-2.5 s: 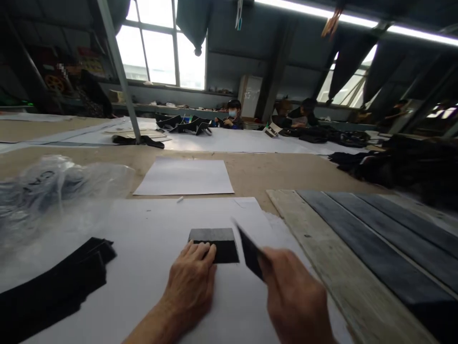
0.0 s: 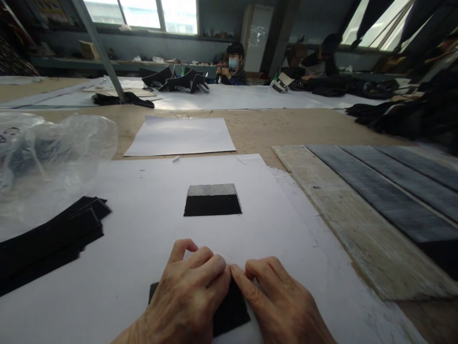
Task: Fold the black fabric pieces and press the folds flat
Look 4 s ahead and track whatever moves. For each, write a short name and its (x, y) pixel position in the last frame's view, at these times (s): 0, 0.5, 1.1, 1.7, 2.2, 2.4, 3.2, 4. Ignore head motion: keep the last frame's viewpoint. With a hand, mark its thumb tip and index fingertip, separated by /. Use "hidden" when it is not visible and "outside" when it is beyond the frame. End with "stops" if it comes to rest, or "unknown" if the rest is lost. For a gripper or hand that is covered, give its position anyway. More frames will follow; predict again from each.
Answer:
black fabric piece with grey strip: (204, 306) (215, 311) (208, 307) (197, 309) (180, 316) stops
left hand: (221, 274)/(224, 287) (201, 287)/(219, 280) (200, 285)/(204, 298) (187, 292)/(197, 294) (165, 302)/(184, 291) (162, 302)/(181, 293) (139, 305)/(165, 294) (120, 336)/(147, 316)
right hand: (255, 296)/(233, 269) (249, 297)/(227, 284) (226, 290)/(212, 278) (221, 293)/(204, 275) (206, 293)/(197, 287) (205, 296)/(192, 282) (189, 300)/(179, 297) (173, 301)/(161, 298)

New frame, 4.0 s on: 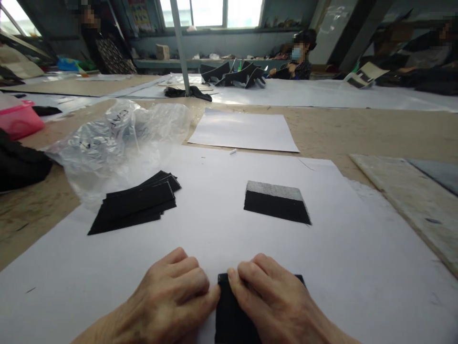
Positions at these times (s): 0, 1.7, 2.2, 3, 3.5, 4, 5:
black fabric piece with grey strip: (254, 311) (252, 266) (190, 208) (148, 196) hidden hidden (158, 202)
black fabric piece with grey strip: (276, 203) (276, 203) (276, 203) (276, 203) (266, 204) (271, 197) (286, 310)
right hand: (245, 294)/(229, 284) (270, 251)/(287, 272) unknown

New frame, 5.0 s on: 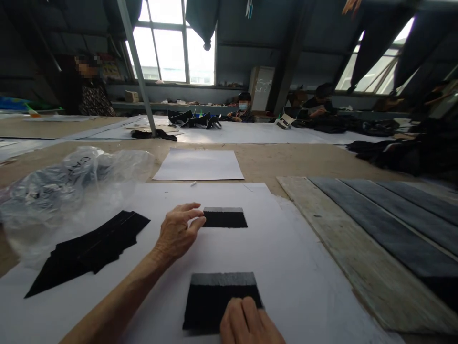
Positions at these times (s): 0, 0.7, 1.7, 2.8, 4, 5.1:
black fabric piece with grey strip: (222, 301) (231, 303) (230, 300) (233, 303) (210, 301) (200, 301)
left hand: (206, 223)/(208, 222) (228, 283)/(236, 280) (249, 286)/(257, 289) (228, 284)/(235, 289) (207, 289)/(213, 303) (179, 282)/(197, 283)

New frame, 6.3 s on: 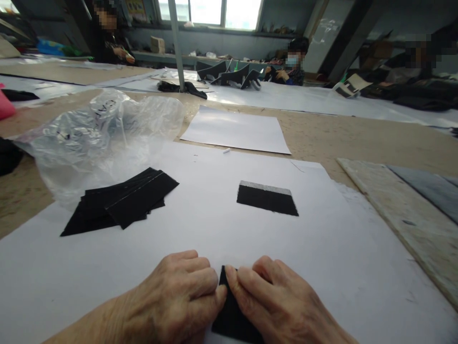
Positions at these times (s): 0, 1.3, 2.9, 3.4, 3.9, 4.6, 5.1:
black fabric piece with grey strip: (243, 308) hidden (147, 193) stops
black fabric piece with grey strip: (267, 198) (267, 198) (272, 196) (259, 295) (256, 302) (272, 320) (271, 320)

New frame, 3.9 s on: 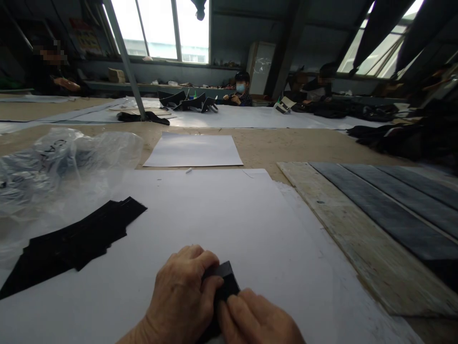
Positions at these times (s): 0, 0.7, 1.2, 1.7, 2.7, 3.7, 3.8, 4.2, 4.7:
black fabric piece with grey strip: (213, 296) (216, 305) (214, 307) (216, 309) (209, 313) (186, 318) stops
left hand: (208, 273)/(215, 271) (217, 276)/(230, 276) (225, 282)/(232, 286) (205, 283)/(218, 287) (196, 293)/(207, 296) (168, 301)/(187, 294) (160, 304)/(183, 294) (161, 306)/(177, 313) (146, 307)/(167, 299)

